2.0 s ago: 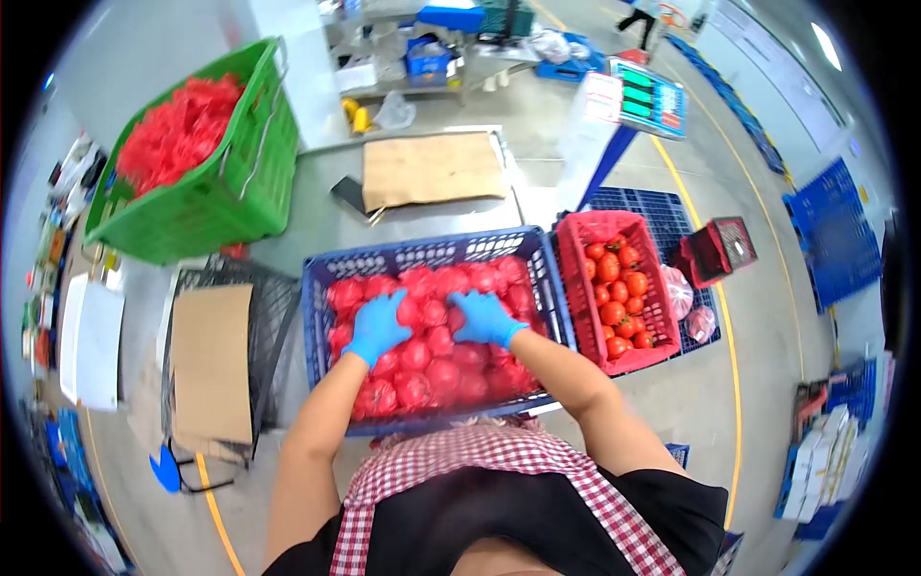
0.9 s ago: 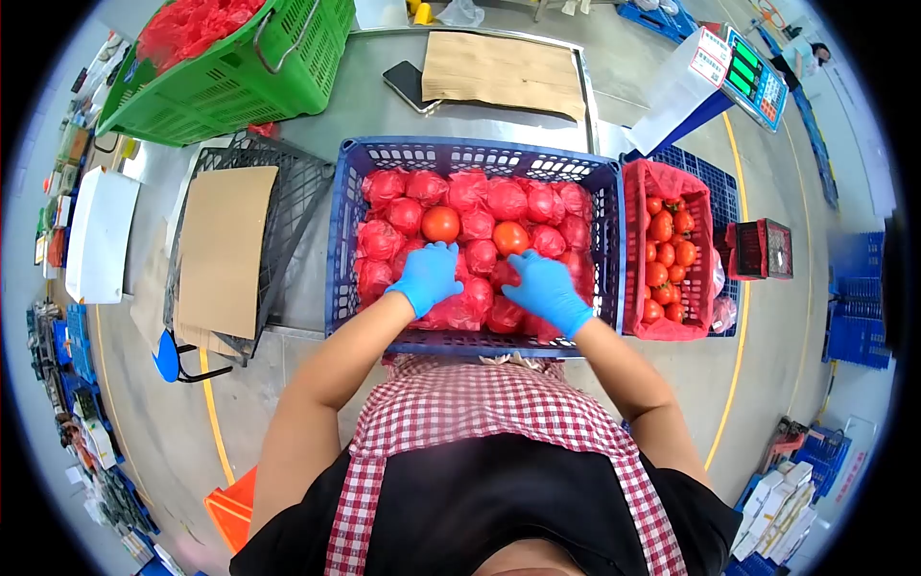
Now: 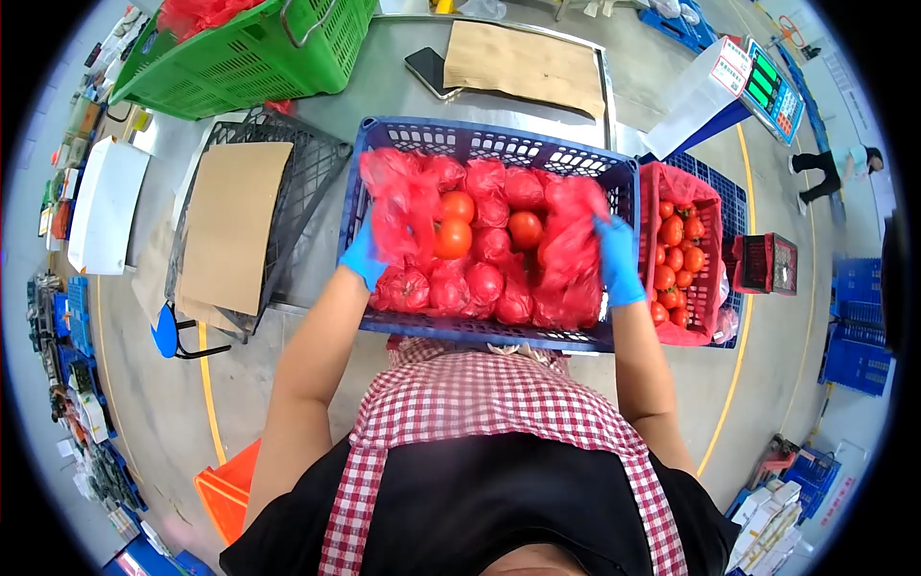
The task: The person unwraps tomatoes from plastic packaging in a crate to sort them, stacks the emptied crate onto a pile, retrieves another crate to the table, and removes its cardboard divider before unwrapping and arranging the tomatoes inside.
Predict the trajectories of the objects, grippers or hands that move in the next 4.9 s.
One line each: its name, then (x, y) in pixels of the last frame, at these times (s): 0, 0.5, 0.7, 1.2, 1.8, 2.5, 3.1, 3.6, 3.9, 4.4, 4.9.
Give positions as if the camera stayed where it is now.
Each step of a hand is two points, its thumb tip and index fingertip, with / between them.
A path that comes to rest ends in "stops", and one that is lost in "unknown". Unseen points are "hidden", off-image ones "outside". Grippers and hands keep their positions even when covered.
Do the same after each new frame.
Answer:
bunch of red plastic wrappers: (401, 206) (468, 313) (474, 309) (477, 310) (442, 303) (425, 266) (387, 285) (395, 290) (402, 272) (398, 247) (424, 268)
bunch of red plastic wrappers: (571, 238) (571, 301) (565, 294) (603, 268) (586, 298) (566, 302) (591, 283) (574, 275) (582, 274) (588, 254) (605, 267)
left hand: (404, 188)/(413, 178) (484, 301)/(493, 264) (479, 300)/(502, 274) (486, 292)/(506, 290) (450, 295)/(449, 269) (435, 248)/(441, 238) (427, 294)/(442, 271) (425, 282)/(419, 280) (412, 238)/(412, 227) (439, 213)/(428, 175) (435, 238)/(440, 236)
right hand: (593, 217)/(586, 212) (505, 299)/(510, 287) (518, 285)/(520, 273) (599, 234)/(610, 213) (544, 294)/(540, 285) (556, 283)/(558, 272) (544, 277)/(545, 255) (575, 237)/(576, 231) (571, 245)/(580, 227) (601, 207)/(606, 191) (558, 239)/(572, 217)

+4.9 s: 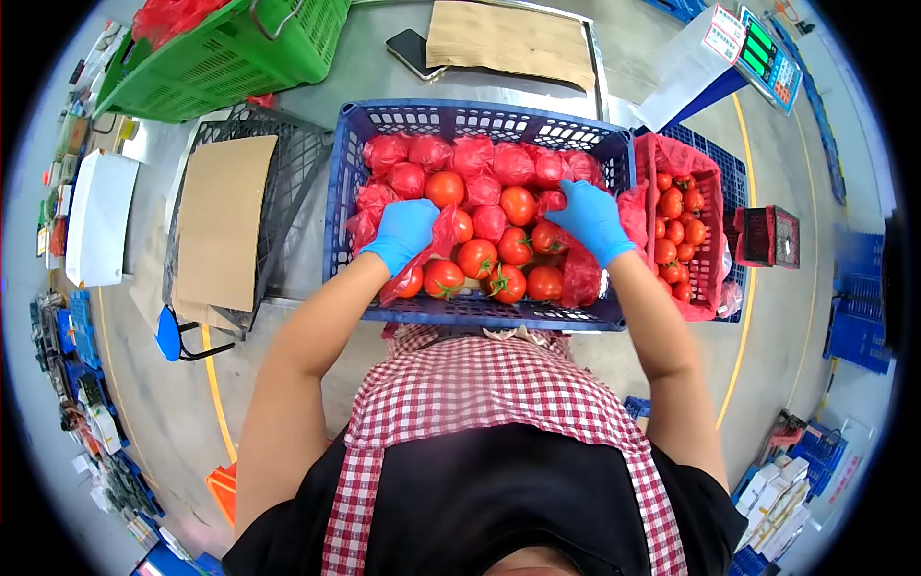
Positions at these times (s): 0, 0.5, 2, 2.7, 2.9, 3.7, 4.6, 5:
bunch of red plastic wrappers: (414, 252) (395, 235) (399, 245) (459, 190) (487, 196) outside outside outside
bunch of red plastic wrappers: (602, 242) (597, 231) (631, 259) (579, 198) (548, 168) hidden hidden hidden
left hand: (424, 221)/(429, 218) (398, 195)/(394, 174) (432, 240)/(421, 224) (455, 120)/(479, 128) (494, 111)/(526, 106) outside outside (446, 311)/(431, 303)
right hand: (551, 214)/(565, 192) (545, 215)/(541, 207) (570, 264)/(573, 266) (585, 188)/(582, 154) (498, 121)/(501, 96) (535, 160)/(552, 113) (423, 270)/(427, 262) (526, 301)/(531, 302)

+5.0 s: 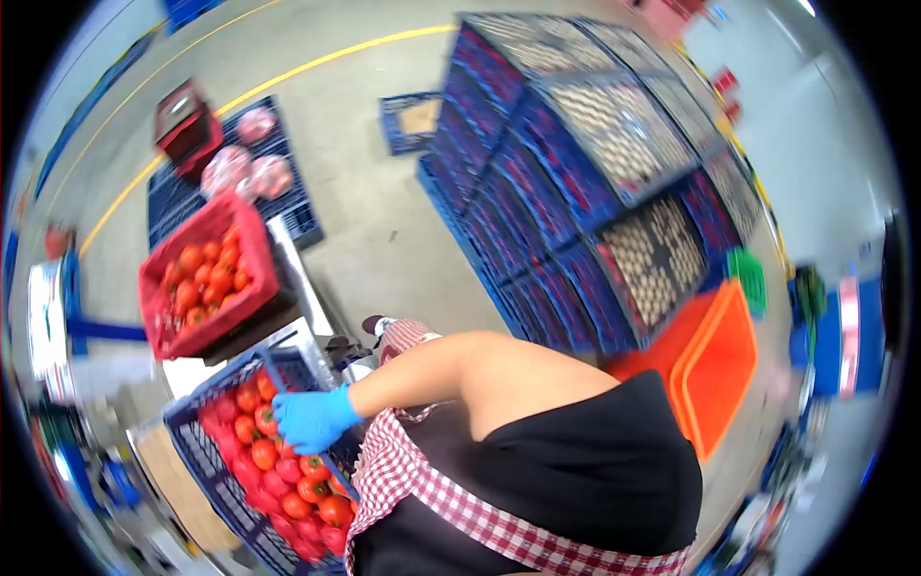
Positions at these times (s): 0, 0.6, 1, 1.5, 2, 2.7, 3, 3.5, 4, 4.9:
bunch of red plastic wrappers: hidden hidden hidden (323, 575) (344, 546) (354, 550) (355, 531) (350, 537) (332, 567) (345, 540)
bunch of red plastic wrappers: hidden hidden hidden hidden hidden hidden hidden (272, 496) (272, 493) (260, 467)
red tomato with green stem: hidden hidden hidden outside (341, 547) (351, 554) (345, 554) (335, 552) (323, 551) (323, 512)
left hand: (351, 501)/(356, 509) (368, 480)/(365, 478) (344, 531)/(339, 522) outside/(303, 575) (338, 546)/(332, 548) (337, 556)/(318, 559) (342, 532)/(322, 548) (334, 534)/(317, 548) outside/(319, 575) (318, 518)/(316, 541)
right hand: (303, 448)/(305, 438) (305, 445)/(301, 437) (311, 442)/(312, 433) (298, 456)/(299, 447) (277, 486)/(275, 480) (267, 486)/(256, 487) (286, 487)/(258, 497) (290, 484)/(276, 506) (282, 497)/(275, 506) (289, 486)/(276, 496)

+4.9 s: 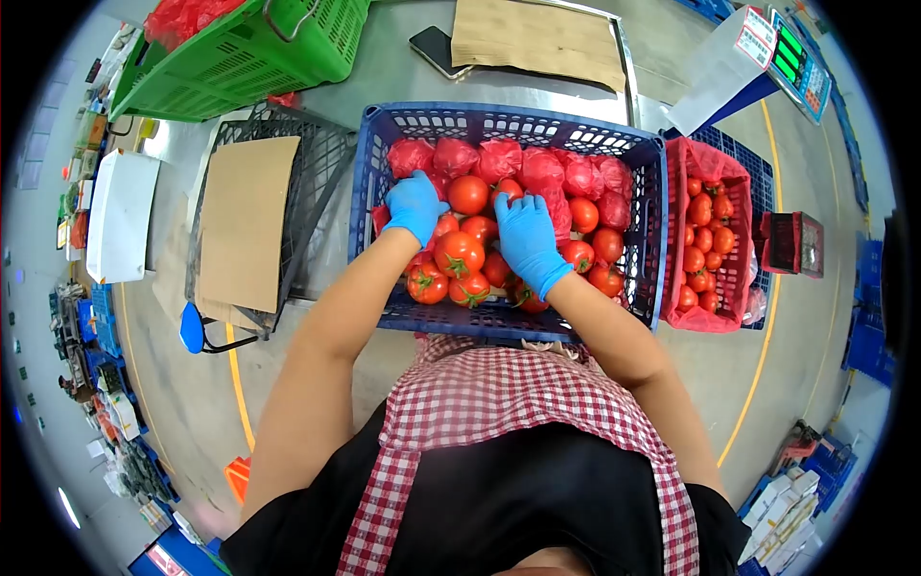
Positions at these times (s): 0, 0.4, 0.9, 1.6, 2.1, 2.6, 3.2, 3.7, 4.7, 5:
bunch of red plastic wrappers: (400, 219) (412, 230) (355, 174) (421, 177) (437, 180) (456, 192) (475, 186) (383, 165) (390, 174) (377, 200)
bunch of red plastic wrappers: (547, 213) (548, 214) (582, 195) (553, 208) (545, 211) (588, 215) (643, 162) (644, 220) (675, 207) (570, 240)
left hand: (443, 209)/(416, 181) (434, 183)/(423, 160) (420, 148)/(403, 125) (473, 176)/(445, 155) (466, 167)/(465, 151) (480, 160)/(456, 152) (503, 168)/(509, 160) (409, 113)/(397, 96) (424, 129)/(412, 130) (380, 144)/(383, 139)
right hand: (506, 225)/(505, 201) (508, 230)/(508, 228) (610, 159)/(598, 155) (523, 193)/(531, 154) (520, 182)/(514, 169) (571, 176)/(597, 150) (670, 144)/(676, 134) (592, 190)/(591, 159) (685, 153)/(686, 140) (556, 180)/(564, 173)

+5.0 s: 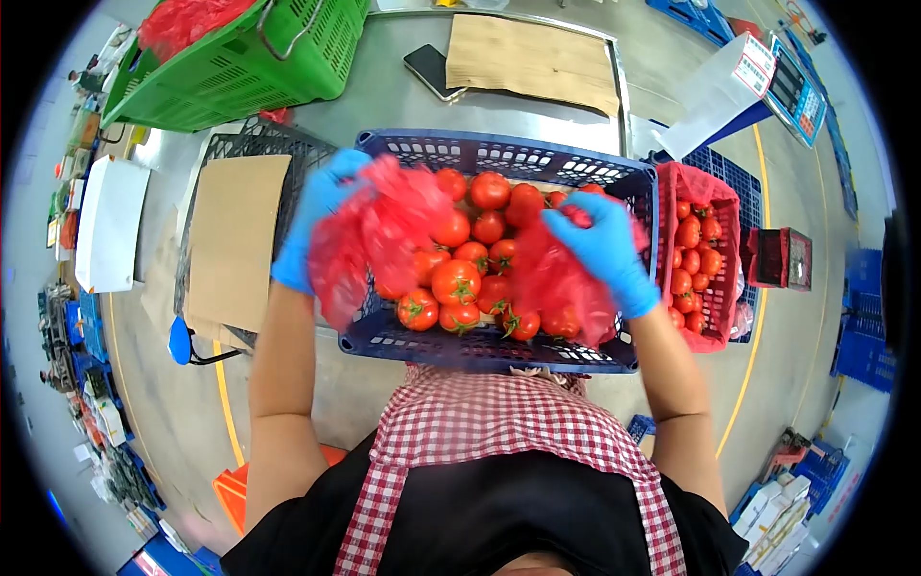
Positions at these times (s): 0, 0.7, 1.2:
bunch of red plastic wrappers: (374, 233) (315, 273) outside
left hand: (377, 177)/(380, 171) (302, 217)/(319, 203) outside
right hand: (550, 216)/(557, 208) (374, 233)/(379, 194) (549, 278)/(554, 265)

